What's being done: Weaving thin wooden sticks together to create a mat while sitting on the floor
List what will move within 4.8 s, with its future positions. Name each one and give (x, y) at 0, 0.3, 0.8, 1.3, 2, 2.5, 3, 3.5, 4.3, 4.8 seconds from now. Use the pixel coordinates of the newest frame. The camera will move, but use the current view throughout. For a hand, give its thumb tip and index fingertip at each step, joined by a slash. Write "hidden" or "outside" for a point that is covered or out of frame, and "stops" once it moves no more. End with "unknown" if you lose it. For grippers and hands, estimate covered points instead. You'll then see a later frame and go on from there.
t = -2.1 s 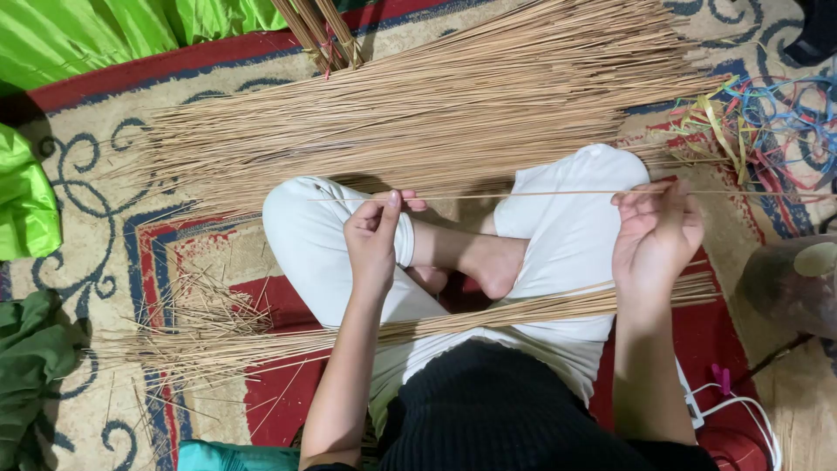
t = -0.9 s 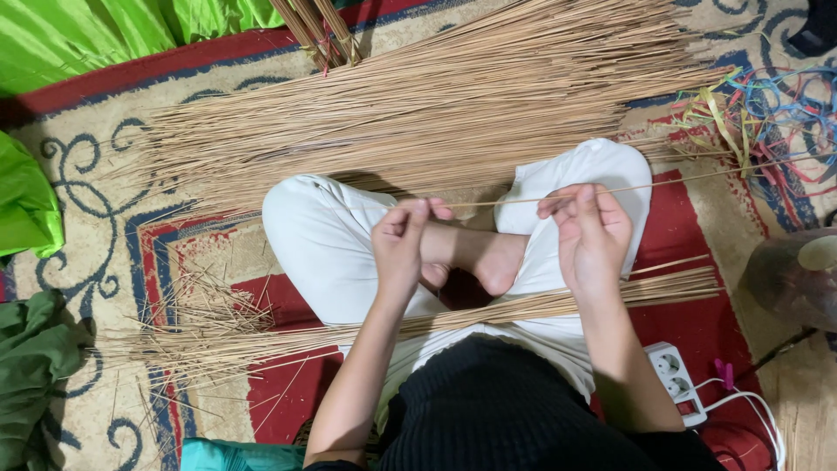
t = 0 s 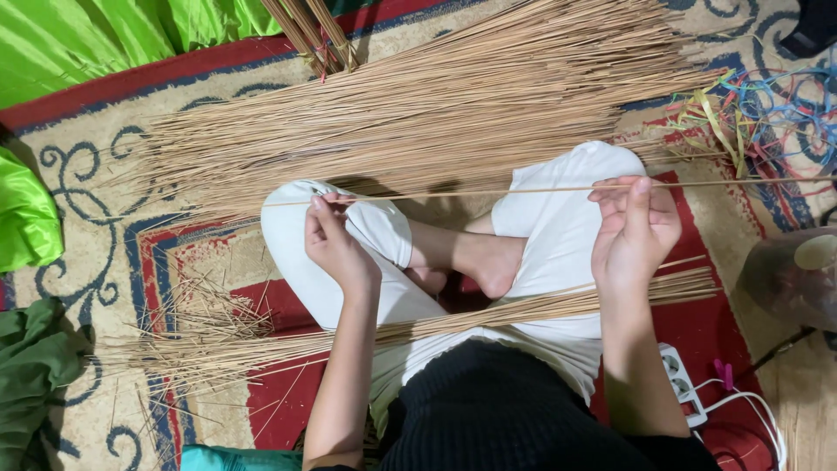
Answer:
thin wooden stick: (517, 191) (485, 204) (381, 202) (416, 198) (436, 233) stops
thin wooden stick: hidden hidden hidden hidden hidden hidden hidden (431, 164) (439, 135) (438, 171)
left hand: (314, 201)/(336, 195) (440, 208)/(445, 211) (369, 207)/(294, 221) (427, 205)/(422, 196) (433, 240)/(433, 235) (431, 196)/(431, 194) (412, 178)/(418, 161) (422, 178)/(423, 163) (427, 132)/(435, 137) (416, 171)/(422, 168)
right hand: (645, 183)/(624, 181) (577, 195)/(561, 196) (622, 189)/(655, 185) (582, 191)/(589, 179) (583, 227)/(583, 223) (536, 164)/(540, 157) (520, 147)/(519, 151) (512, 147)/(510, 154) (568, 136)/(561, 143) (681, 165)/(696, 172)

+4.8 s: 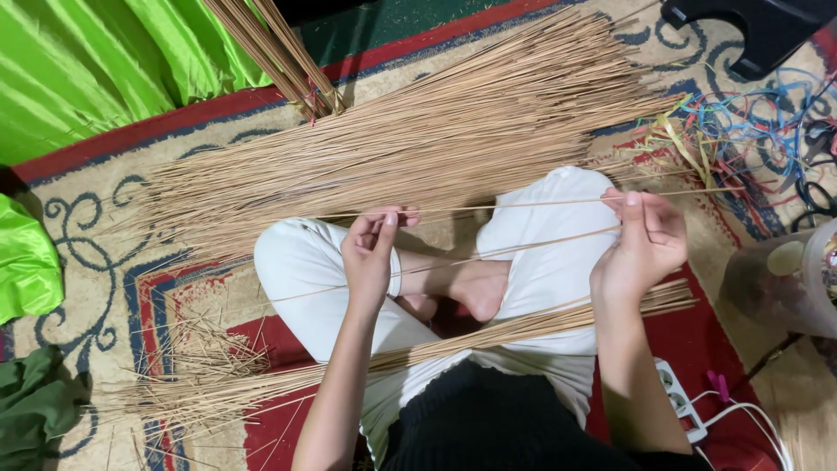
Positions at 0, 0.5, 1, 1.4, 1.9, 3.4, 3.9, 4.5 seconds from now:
thin wooden stick: (412, 212) (368, 245) (366, 249) (356, 248) (336, 238) (329, 254) (322, 253) (316, 255)
left hand: (391, 214)/(397, 211) (419, 237)/(423, 234) (438, 245)/(434, 236) (439, 250)/(429, 239) (405, 236)/(397, 224) (422, 240)/(418, 232) (409, 237)/(406, 229) (408, 239)/(407, 230)
right hand: (632, 195)/(645, 201) (575, 216)/(601, 210) (563, 230)/(582, 226) (540, 237)/(562, 233) (557, 236)/(550, 234) (563, 233)/(560, 237) (572, 225)/(565, 213) (553, 226)/(550, 219)

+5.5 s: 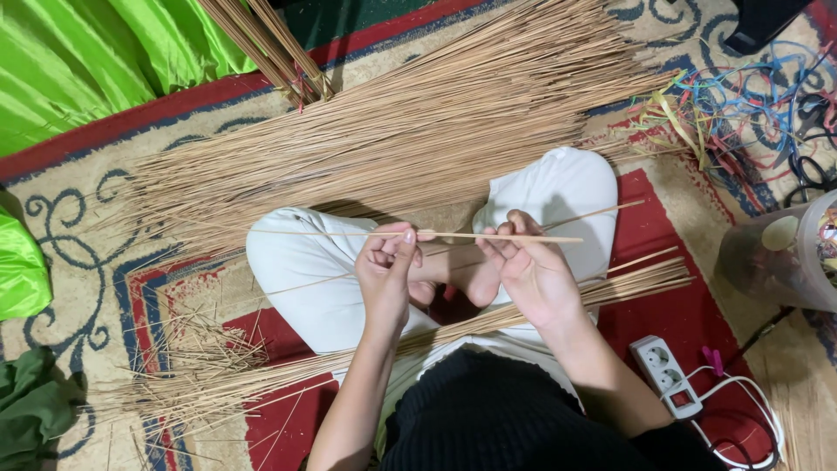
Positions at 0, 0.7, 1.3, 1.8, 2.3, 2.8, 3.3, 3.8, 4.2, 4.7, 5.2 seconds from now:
thin wooden stick: (327, 234) (307, 242) (308, 244) (325, 246) (338, 247) (319, 247) (321, 248) (354, 260) (358, 260) (329, 256) (321, 257)
left hand: (411, 230)/(409, 222) (383, 223)/(378, 215) (395, 228)/(394, 220) (414, 235)/(414, 228) (415, 239)/(417, 231) (398, 233)/(397, 224) (408, 235)/(406, 227) (428, 244)/(431, 239) (420, 247)/(423, 239) (397, 238)/(396, 229) (406, 241)/(405, 232)
right hand: (517, 228)/(513, 223) (531, 201)/(521, 190) (542, 210)/(549, 214) (564, 222)/(568, 232) (579, 234)/(579, 241) (557, 217)/(551, 216) (564, 220)/(559, 237) (587, 227)/(585, 242) (587, 222)/(581, 238) (559, 217)/(539, 210) (555, 215)/(555, 219)

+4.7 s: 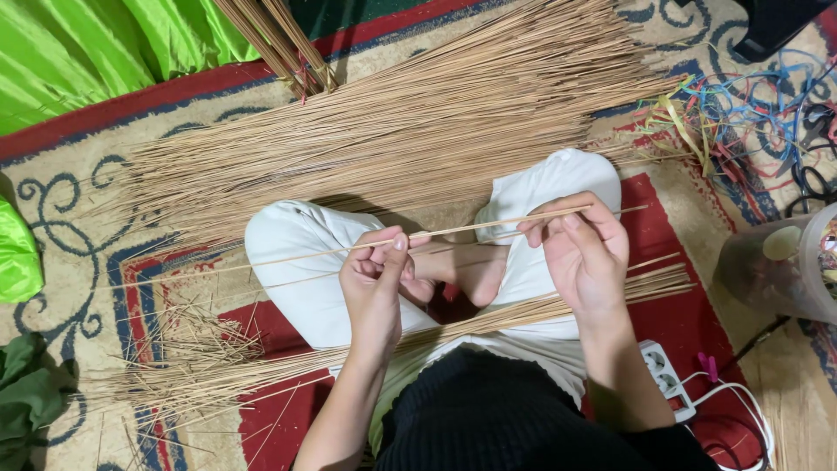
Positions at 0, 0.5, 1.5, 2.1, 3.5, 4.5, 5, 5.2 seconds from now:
thin wooden stick: (333, 251) (325, 252) (319, 247) (340, 245) (318, 238) (318, 256) (320, 252) (331, 255)
left hand: (403, 235)/(402, 226) (412, 238)/(411, 229) (399, 231)/(399, 223) (414, 237)/(416, 228) (399, 238)/(392, 232) (421, 239)/(417, 231) stops
right hand: (569, 219)/(548, 212) (564, 217)/(564, 221) (544, 220)/(530, 210) (555, 232)/(555, 235) (559, 229)/(543, 223) (540, 226)/(532, 220) (533, 236)/(524, 227) (530, 236)/(526, 232)

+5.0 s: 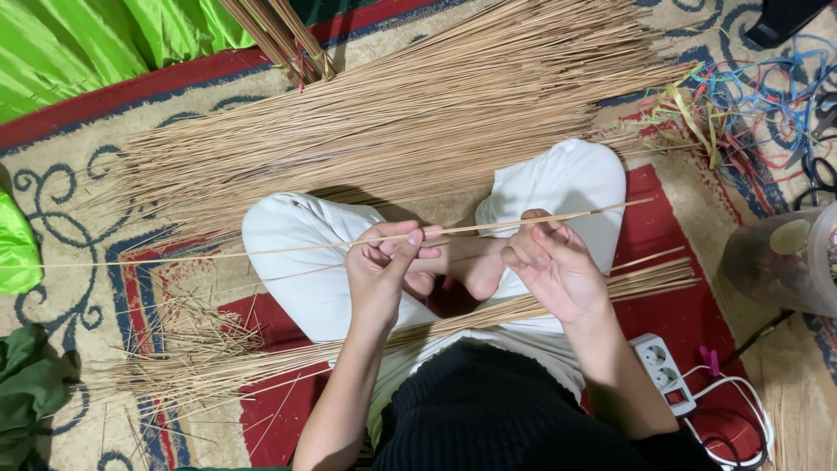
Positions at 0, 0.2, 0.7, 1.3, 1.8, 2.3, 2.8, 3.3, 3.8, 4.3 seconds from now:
thin wooden stick: (316, 247) (328, 250) (323, 245) (329, 234) (321, 241) (320, 236) (339, 244) (360, 234) (345, 240) (330, 244)
left hand: (417, 234)/(416, 225) (421, 235)/(421, 226) (416, 234)/(417, 225) (427, 238)/(426, 227) (428, 231)/(428, 222) (403, 224)/(421, 216) (408, 228)/(429, 219) (419, 232)/(438, 225) (418, 226)/(434, 217) (412, 225)/(427, 216)
right hand: (536, 231)/(526, 222) (533, 231)/(528, 227) (524, 243)/(518, 233) (513, 253)/(504, 248) (510, 231)/(500, 229) (524, 221)/(513, 222) (524, 227)/(525, 224) (510, 253)/(511, 252) (506, 228)/(493, 206) (518, 221)/(509, 220)

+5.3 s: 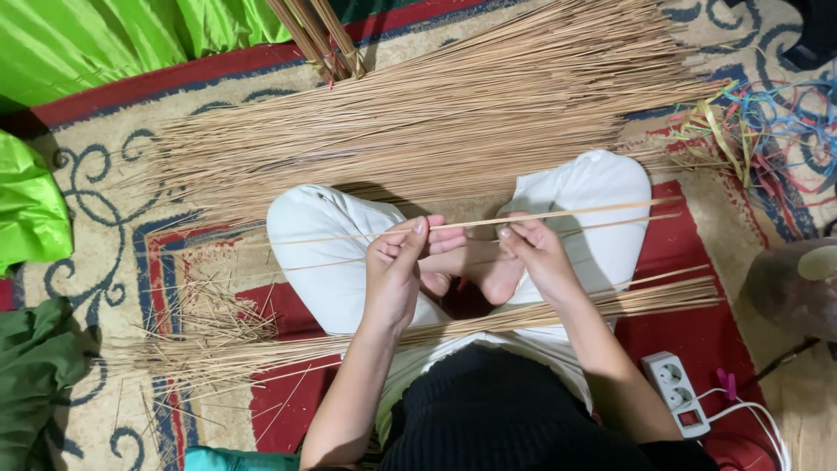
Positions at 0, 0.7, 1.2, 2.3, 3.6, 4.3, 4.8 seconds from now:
thin wooden stick: (392, 233) (373, 226) (364, 233) (360, 234) (363, 231) (387, 232) (386, 230)
left hand: (425, 219)/(442, 213) (408, 209)/(421, 215) (441, 223)/(445, 221) (443, 228)/(444, 220) (445, 223)/(450, 215) (444, 226)/(448, 217) (439, 225)/(445, 216)
right hand: (502, 233)/(500, 225) (599, 207)/(570, 189) (589, 214)/(568, 213) (555, 231)/(583, 218) (583, 213)/(574, 204) (571, 219)/(564, 216) (551, 223)/(547, 229)

